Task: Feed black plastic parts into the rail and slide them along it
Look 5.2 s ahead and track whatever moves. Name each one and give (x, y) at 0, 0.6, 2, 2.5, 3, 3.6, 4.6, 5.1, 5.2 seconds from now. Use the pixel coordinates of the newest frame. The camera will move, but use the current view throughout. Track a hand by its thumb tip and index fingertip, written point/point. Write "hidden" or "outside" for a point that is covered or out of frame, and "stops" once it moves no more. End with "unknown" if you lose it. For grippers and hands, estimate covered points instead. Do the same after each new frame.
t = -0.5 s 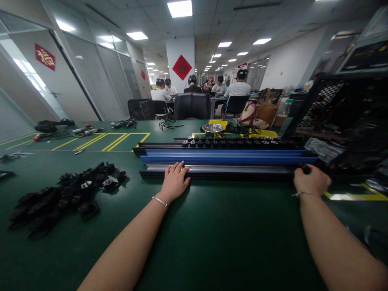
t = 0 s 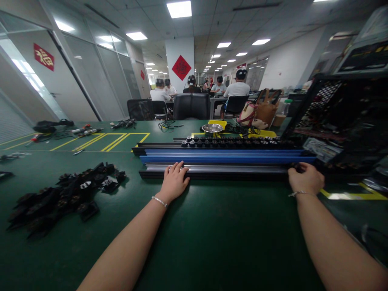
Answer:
small black plastic part: (298, 167) (289, 168) (280, 167) (270, 167) (258, 167) (253, 167) (246, 167) (237, 167) (237, 167)
left hand: (188, 178)/(189, 170) (187, 178)/(188, 168) (200, 176)/(196, 163) stops
right hand: (291, 168)/(298, 164) (282, 167)/(285, 164) (274, 168)/(276, 163) (266, 167)/(267, 163) (253, 168)/(254, 163) (249, 167)/(250, 163) (244, 168)/(244, 163) (240, 170)/(238, 163) (240, 170)/(238, 163)

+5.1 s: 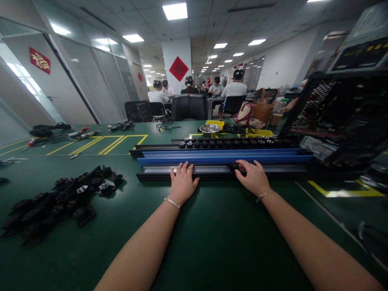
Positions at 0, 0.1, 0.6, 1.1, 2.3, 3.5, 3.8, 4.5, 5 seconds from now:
small black plastic part: (235, 167) (234, 167) (231, 168) (228, 168) (219, 168) (211, 168) (209, 167) (205, 168) (201, 167)
right hand: (237, 170)/(235, 164) (237, 170)/(235, 163) (236, 171)/(233, 164) (235, 172)/(231, 168) (227, 177)/(223, 169) (220, 180)/(216, 169) (220, 180)/(215, 169) (216, 182)/(210, 169) (214, 182)/(206, 169)

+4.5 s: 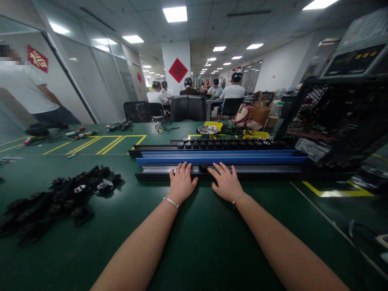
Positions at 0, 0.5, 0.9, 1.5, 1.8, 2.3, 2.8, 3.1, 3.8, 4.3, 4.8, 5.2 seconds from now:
small black plastic part: (203, 168) (200, 167) (198, 168) (194, 168) (192, 168) (190, 167) (187, 167) (185, 167) (183, 167) (179, 166) (175, 167) (170, 167)
left hand: (197, 178)/(191, 165) (198, 179)/(195, 161) (203, 183)/(204, 167) (200, 181)/(199, 168) (203, 179)/(199, 166) (202, 177)/(195, 166) (199, 175)/(192, 166) (197, 174)/(191, 166) (196, 174)/(190, 165) (190, 173)/(186, 165) (185, 171)/(182, 165) (177, 169)/(177, 166)

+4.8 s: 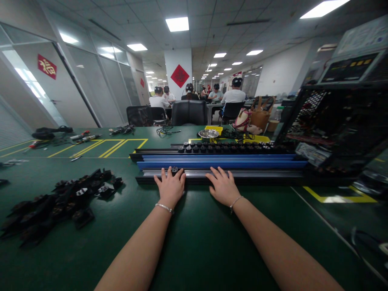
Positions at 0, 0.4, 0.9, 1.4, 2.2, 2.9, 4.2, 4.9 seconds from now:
small black plastic part: (175, 171) (170, 171) (163, 171) (161, 171) (156, 172) (153, 171) (147, 171) (145, 171)
left hand: (184, 175)/(181, 169) (177, 173)/(177, 170) (170, 172)/(169, 171) (168, 172)/(168, 171) (163, 171)/(163, 171) (159, 170)/(158, 170) (153, 170)/(153, 170) (150, 170)/(151, 168)

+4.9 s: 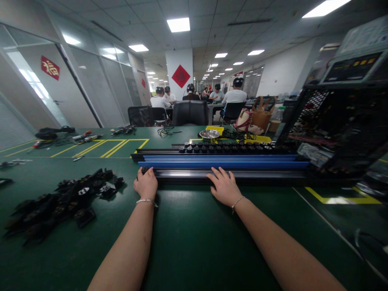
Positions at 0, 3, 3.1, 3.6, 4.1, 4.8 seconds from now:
small black plastic part: (145, 171) (117, 178) (115, 179) (121, 182) stops
left hand: (150, 170)/(152, 169) (126, 174)/(125, 172) (123, 176)/(123, 175) (146, 168)/(142, 163) (187, 180)/(187, 173) (187, 180)/(185, 179)
right hand: (212, 186)/(207, 176) (216, 187)/(209, 177) (216, 186)/(209, 176) (224, 177)/(219, 172) (297, 175)/(314, 171) (302, 172)/(309, 171)

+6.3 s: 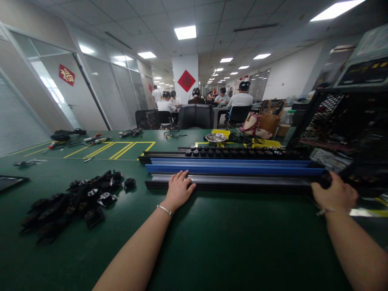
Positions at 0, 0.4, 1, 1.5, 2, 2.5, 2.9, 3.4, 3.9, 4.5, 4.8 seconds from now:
small black plastic part: (325, 180) (323, 182) (318, 181) (309, 180) (299, 180) (291, 180) (282, 179) (274, 179) (268, 179) (259, 180) (256, 180)
right hand: (313, 178)/(330, 173) (312, 180)/(327, 172) (310, 180)/(316, 173) (302, 180)/(304, 174) (295, 179)/(295, 174) (289, 181)/(286, 175) (284, 181)/(280, 175) (277, 181)/(273, 175) (273, 181)/(268, 174) (265, 183)/(262, 179) (263, 183)/(260, 182)

